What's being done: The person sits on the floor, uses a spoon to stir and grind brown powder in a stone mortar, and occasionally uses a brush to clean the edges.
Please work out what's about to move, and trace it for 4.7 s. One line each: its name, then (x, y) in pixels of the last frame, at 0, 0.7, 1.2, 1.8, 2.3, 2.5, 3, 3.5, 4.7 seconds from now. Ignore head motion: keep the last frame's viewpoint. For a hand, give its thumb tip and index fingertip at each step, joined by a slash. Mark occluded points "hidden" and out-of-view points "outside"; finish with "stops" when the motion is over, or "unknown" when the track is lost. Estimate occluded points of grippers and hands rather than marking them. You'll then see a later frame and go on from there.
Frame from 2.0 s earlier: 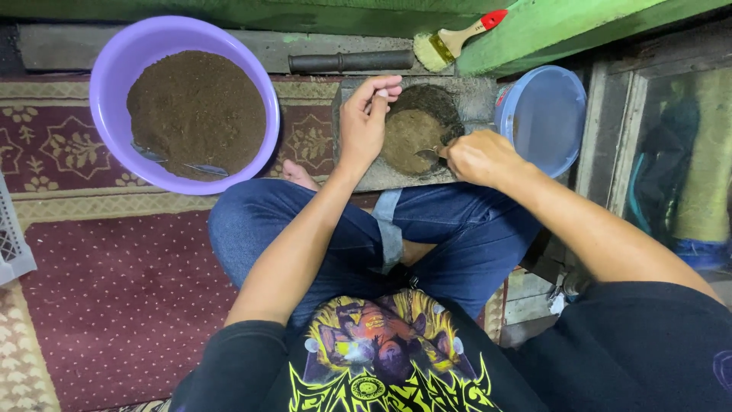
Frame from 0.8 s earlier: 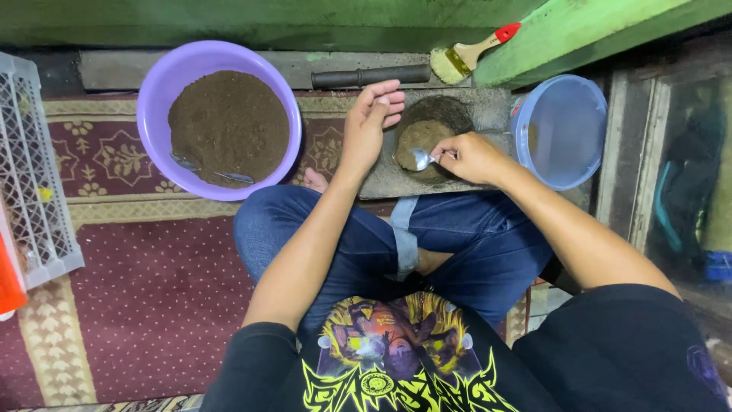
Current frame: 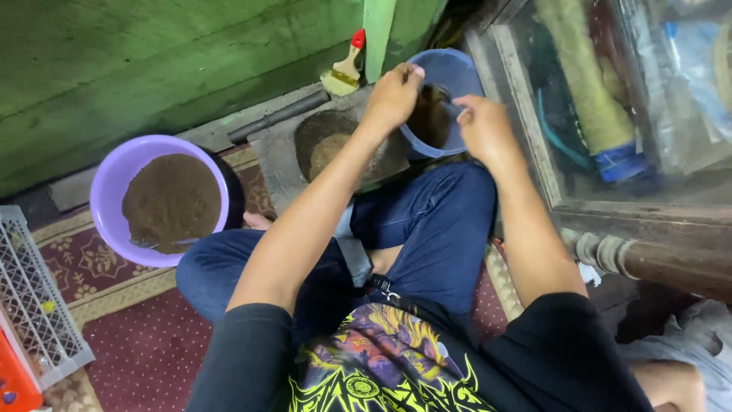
metal spoon: (453, 106) (326, 158) (323, 168) (323, 162) (333, 157) (342, 173) (347, 150) (329, 150) (348, 170)
left hand: (416, 73)/(416, 75) (255, 125)/(254, 106) (246, 118)/(247, 99) (241, 118)/(241, 98) (241, 116)/(243, 98) (239, 116)/(242, 98) (236, 117)/(238, 99) (237, 119)/(239, 100) (242, 121)/(245, 102)
right hand: (469, 117)/(457, 103) (345, 158)/(327, 154) (347, 166)/(325, 165) (344, 156)/(323, 157) (354, 158)/(336, 153) (364, 175)/(341, 168) (368, 151)/(348, 146) (351, 145)/(328, 144) (357, 171)/(352, 168)

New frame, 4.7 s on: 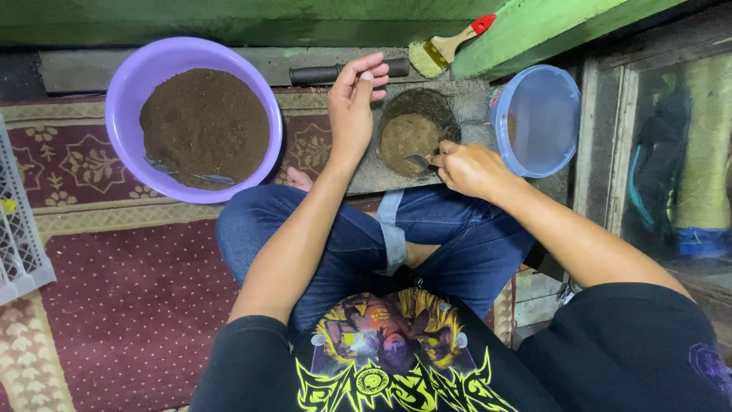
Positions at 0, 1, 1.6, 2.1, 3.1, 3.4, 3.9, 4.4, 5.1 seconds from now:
metal spoon: (432, 162) (509, 142) (578, 112) (417, 141) (428, 162) (433, 158) (447, 150) (436, 144) (438, 156)
left hand: (369, 76)/(380, 57) (474, 88)/(493, 100) (473, 78)/(479, 67) (368, 89)/(374, 68) (367, 81)/(375, 62) (366, 82)/(375, 63) stops
right hand: (445, 167)/(436, 162) (524, 154)/(515, 145) (583, 147)/(577, 124) (434, 154)/(419, 140) (453, 166)/(429, 156) (451, 169)/(434, 155) (469, 155)/(454, 149) (462, 141)/(437, 138) (458, 161)/(441, 147)

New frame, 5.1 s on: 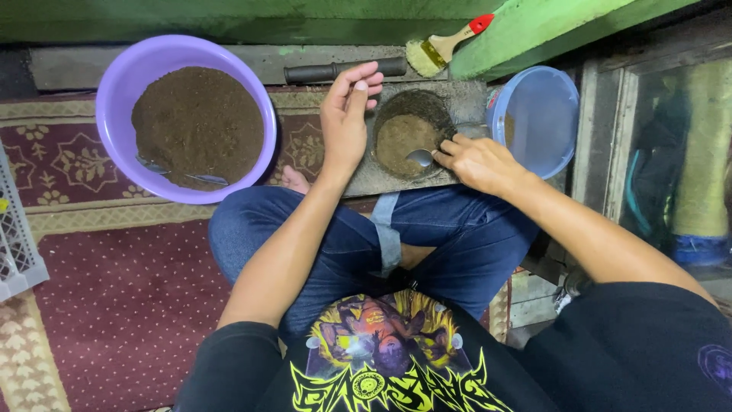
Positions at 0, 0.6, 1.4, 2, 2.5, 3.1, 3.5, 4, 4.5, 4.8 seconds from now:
metal spoon: (435, 157) (426, 163) (471, 144) (557, 136) (419, 137) (421, 154) (450, 133) (442, 133) (439, 132) (439, 143)
left hand: (364, 86)/(373, 67) (364, 86)/(373, 68) (414, 103)/(427, 102) (543, 101)/(544, 90) (371, 92)/(378, 70) (371, 83)/(379, 62) (367, 81)/(376, 60) stops
right hand: (455, 163)/(438, 148) (444, 167)/(429, 157) (488, 154)/(473, 145) (569, 163)/(560, 142) (436, 149)/(426, 143) (440, 169)/(423, 155) (466, 133)/(475, 138) (455, 132)/(464, 134) (443, 133)/(446, 131) (449, 141)/(458, 147)

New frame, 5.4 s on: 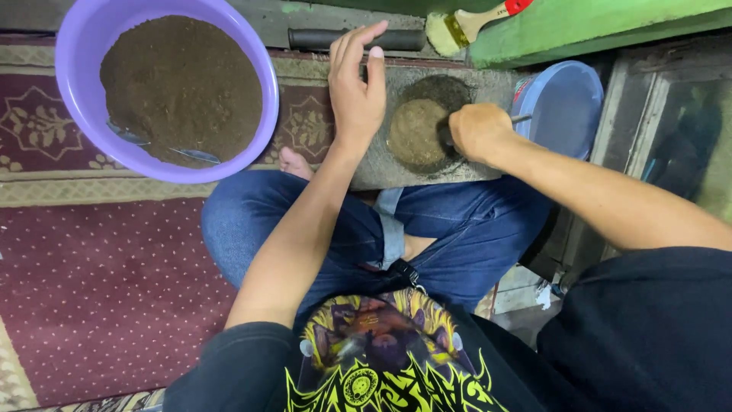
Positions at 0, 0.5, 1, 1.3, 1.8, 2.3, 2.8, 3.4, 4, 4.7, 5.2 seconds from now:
metal spoon: (452, 132) (451, 138) (450, 143) (449, 143) (447, 146) (445, 146) (443, 150) (432, 141) (439, 148) (420, 133) (425, 129)
left hand: (378, 54)/(384, 27) (377, 54)/(385, 28) (375, 53)/(384, 27) (375, 48)/(383, 26) (374, 48)/(381, 24) (373, 50)/(381, 26) (371, 49)/(380, 24) (373, 46)/(382, 24) (368, 44)/(378, 22) stops
right hand: (462, 134)/(475, 137) (461, 139)/(477, 145) (460, 145)/(472, 149) (456, 148)/(467, 149) (452, 144)/(464, 147) (445, 145)/(464, 152) (447, 151)/(460, 152) (436, 143)/(439, 137) (436, 146)/(443, 160) (433, 142)/(422, 123) (441, 140)/(437, 130)

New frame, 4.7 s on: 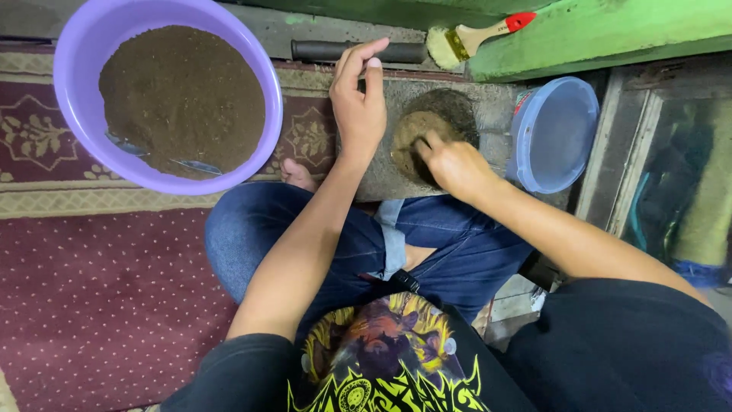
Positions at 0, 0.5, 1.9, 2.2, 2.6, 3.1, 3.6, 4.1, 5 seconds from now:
metal spoon: (423, 149) (428, 144) (435, 160) (426, 164) (422, 155) (479, 143) (529, 140) (502, 134) (481, 141)
left hand: (375, 65)/(387, 45) (377, 65)/(389, 45) (377, 68)/(389, 46) (379, 69)/(391, 47) (383, 69)/(395, 47) (444, 97)/(454, 72) (557, 103)/(571, 86) (490, 105)/(482, 88) (486, 117)/(469, 109)
right hand: (436, 158)/(425, 139) (444, 156)/(440, 146) (450, 166)/(448, 166) (438, 171)/(436, 165) (432, 163)/(418, 153) (489, 152)/(472, 129) (536, 152)/(529, 137) (508, 156)/(502, 144) (486, 156)/(476, 149)

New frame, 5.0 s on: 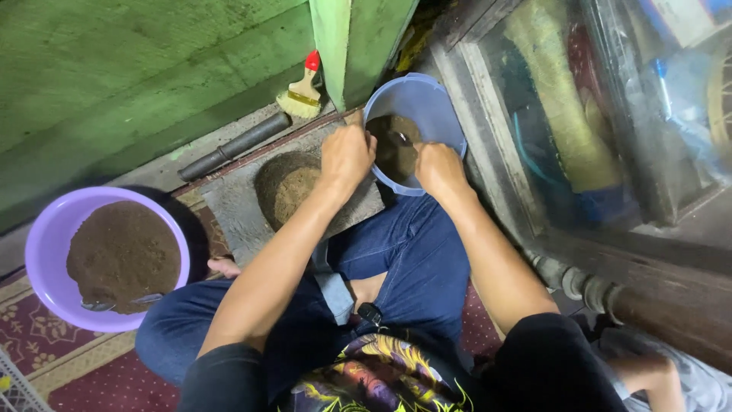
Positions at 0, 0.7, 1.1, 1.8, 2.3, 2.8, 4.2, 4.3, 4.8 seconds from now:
metal spoon: (412, 144) (422, 142) (402, 136) (413, 151) (410, 124) (423, 131) (329, 184) (333, 204) (347, 184)
left hand: (375, 137)/(365, 136) (373, 130)/(364, 116) (375, 131)/(366, 116) (381, 129)/(371, 110) (382, 126)/(372, 109) (267, 158)/(250, 141) (269, 176)/(245, 173) stops
right hand: (424, 155)/(416, 152) (435, 154)/(436, 155) (408, 145)/(407, 141) (422, 147)/(418, 155) (421, 145)/(413, 129) (445, 146)/(432, 138) (354, 191)/(337, 177) (359, 215)/(340, 196) (367, 194)/(353, 173)

